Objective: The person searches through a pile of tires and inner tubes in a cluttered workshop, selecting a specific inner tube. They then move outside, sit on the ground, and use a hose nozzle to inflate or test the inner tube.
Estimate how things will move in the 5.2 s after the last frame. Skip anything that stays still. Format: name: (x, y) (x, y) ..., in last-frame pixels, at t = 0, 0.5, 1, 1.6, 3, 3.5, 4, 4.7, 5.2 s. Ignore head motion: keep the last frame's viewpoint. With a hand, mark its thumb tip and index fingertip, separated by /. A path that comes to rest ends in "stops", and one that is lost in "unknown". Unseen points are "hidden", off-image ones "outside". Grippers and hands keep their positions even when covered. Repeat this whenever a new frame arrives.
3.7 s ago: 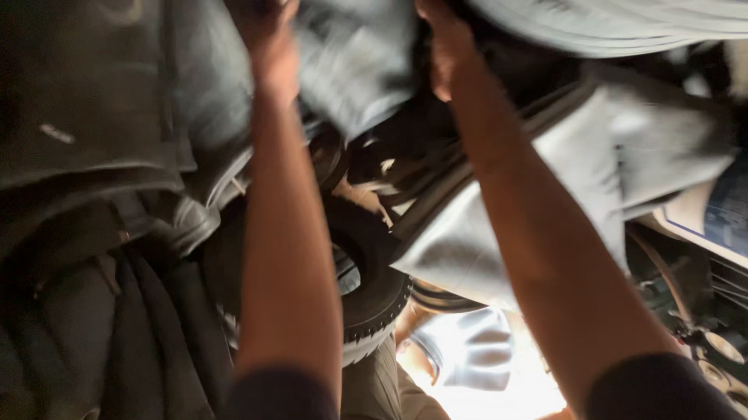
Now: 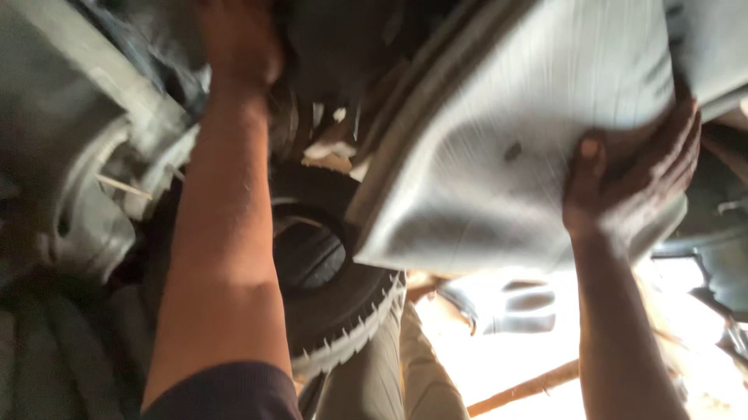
dusty folded inner tube with two pink lines: (526, 140) (512, 185) (479, 211) (385, 267) hidden outside (232, 16) hidden hidden
right hand: (590, 148)/(688, 115) (593, 164)/(674, 102) (578, 217)/(612, 162) (519, 326)/(502, 272) unknown

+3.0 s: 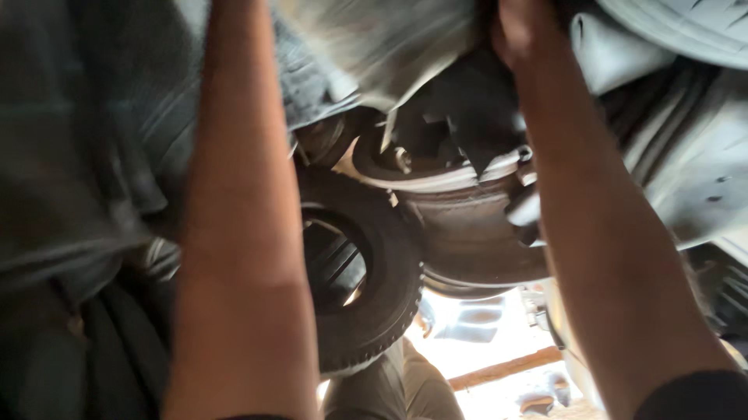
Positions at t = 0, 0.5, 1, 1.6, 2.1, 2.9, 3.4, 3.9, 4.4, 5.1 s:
dusty folded inner tube with two pink lines: hidden (386, 37) (361, 57) hidden hidden hidden hidden hidden hidden hidden
blue-gray inner tube with blue line: (465, 318) (465, 318) (465, 318) (465, 318) (465, 318) (465, 318) (449, 322) (451, 314) (467, 318) (446, 316)

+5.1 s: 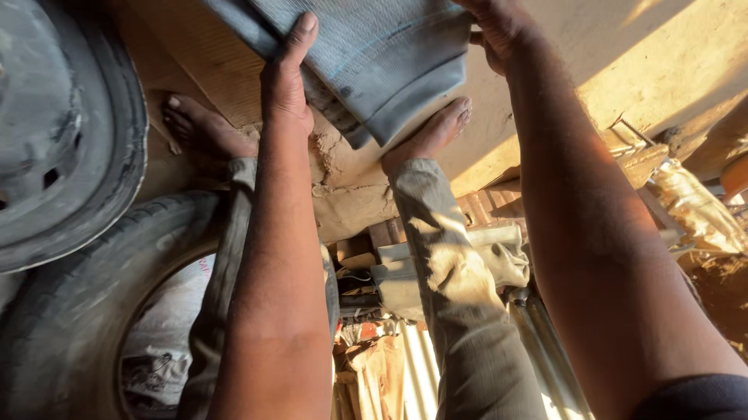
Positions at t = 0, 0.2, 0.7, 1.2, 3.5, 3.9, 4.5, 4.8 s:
blue-gray inner tube with blue line: (368, 58) (362, 78) outside hidden hidden outside hidden hidden
left hand: (307, 26)/(300, 18) (267, 28)/(269, 20) (268, 410)/(310, 339) outside outside outside outside outside
right hand: outside outside (527, 308)/(488, 275) unknown

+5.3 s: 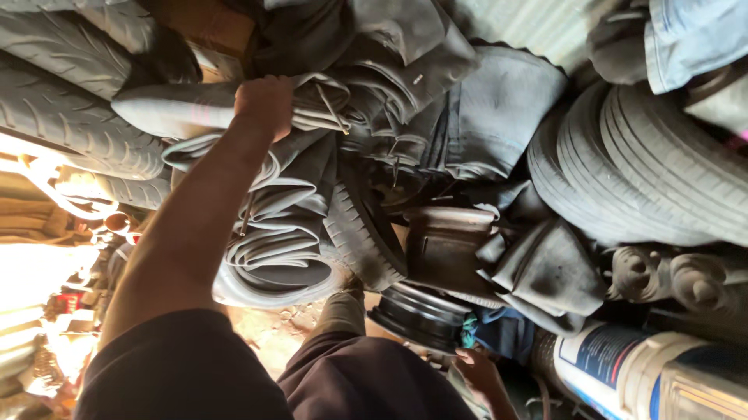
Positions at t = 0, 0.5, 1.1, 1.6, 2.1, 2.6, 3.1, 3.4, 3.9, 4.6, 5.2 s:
gray inner tube with three pink stripes: (228, 107) (266, 189) (291, 210) (334, 223) (486, 258) (505, 261) (463, 267) (463, 269) (431, 262) (486, 271) (463, 250)
left hand: (278, 118)/(281, 92) (260, 286)/(261, 271) (296, 314)/(272, 294) (299, 300)/(295, 273) (423, 296)/(433, 285) (449, 254)/(450, 258) (399, 241)/(396, 256) (399, 244)/(394, 255) (393, 261)/(391, 256) (517, 274)/(494, 265) (439, 270)/(431, 274)
right hand: (451, 356)/(455, 347) (416, 277)/(390, 279) (376, 248)/(354, 247) (406, 301)/(395, 288) (498, 379)/(508, 353) (478, 304)/(496, 290) (427, 296)/(443, 280) (488, 297)/(488, 291) unknown

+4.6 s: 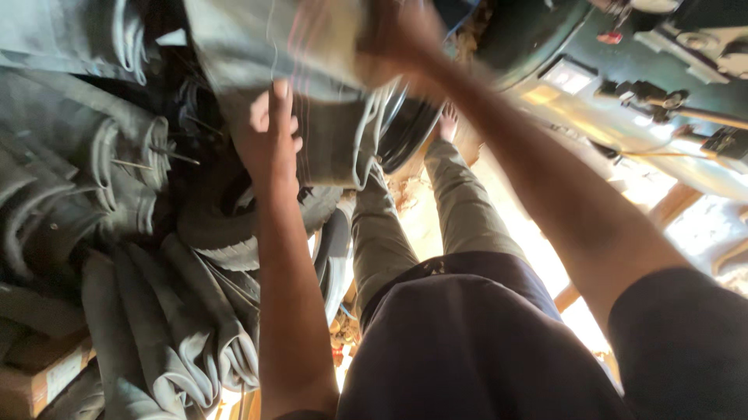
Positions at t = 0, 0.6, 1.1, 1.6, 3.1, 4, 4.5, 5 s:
gray inner tube with three pink stripes: (304, 82) (254, 152) (248, 275) (278, 246) (260, 102) (326, 47) (323, 59) (242, 115)
left hand: (280, 89)/(280, 94) (263, 236)/(272, 242) outside (305, 413)/(293, 411) (254, 129)/(208, 99) (289, 135)/(280, 148) (261, 147)/(270, 143) (157, 203)/(150, 184)
right hand: (333, 78)/(344, 30) (340, 225)/(307, 134) (346, 181)/(319, 145) outside (314, 138)/(315, 83) outside outside (403, 18)/outside

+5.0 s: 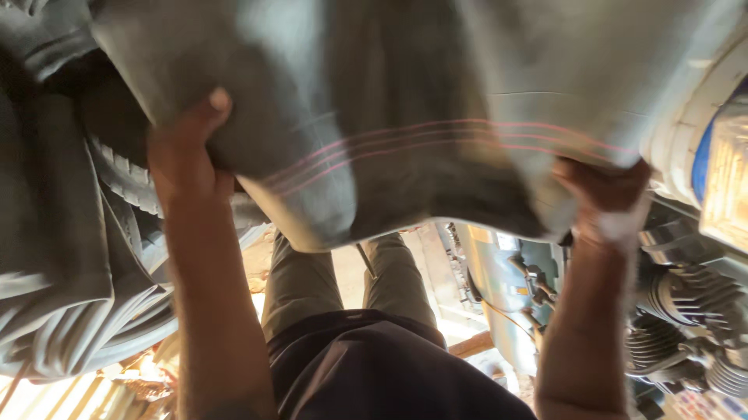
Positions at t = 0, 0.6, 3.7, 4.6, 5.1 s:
gray inner tube with three pink stripes: (397, 117) (492, 69) hidden outside outside
dark gray folded inner tube: (41, 216) (41, 216) (41, 216) outside outside
left hand: (220, 105)/(206, 71) (466, 138)/(460, 100) (270, 101)/(266, 106) outside outside
right hand: (562, 169)/(577, 140) (561, 146)/(584, 139) (345, 42)/(338, 14) (222, 307)/(204, 287) (157, 322)/(163, 287)

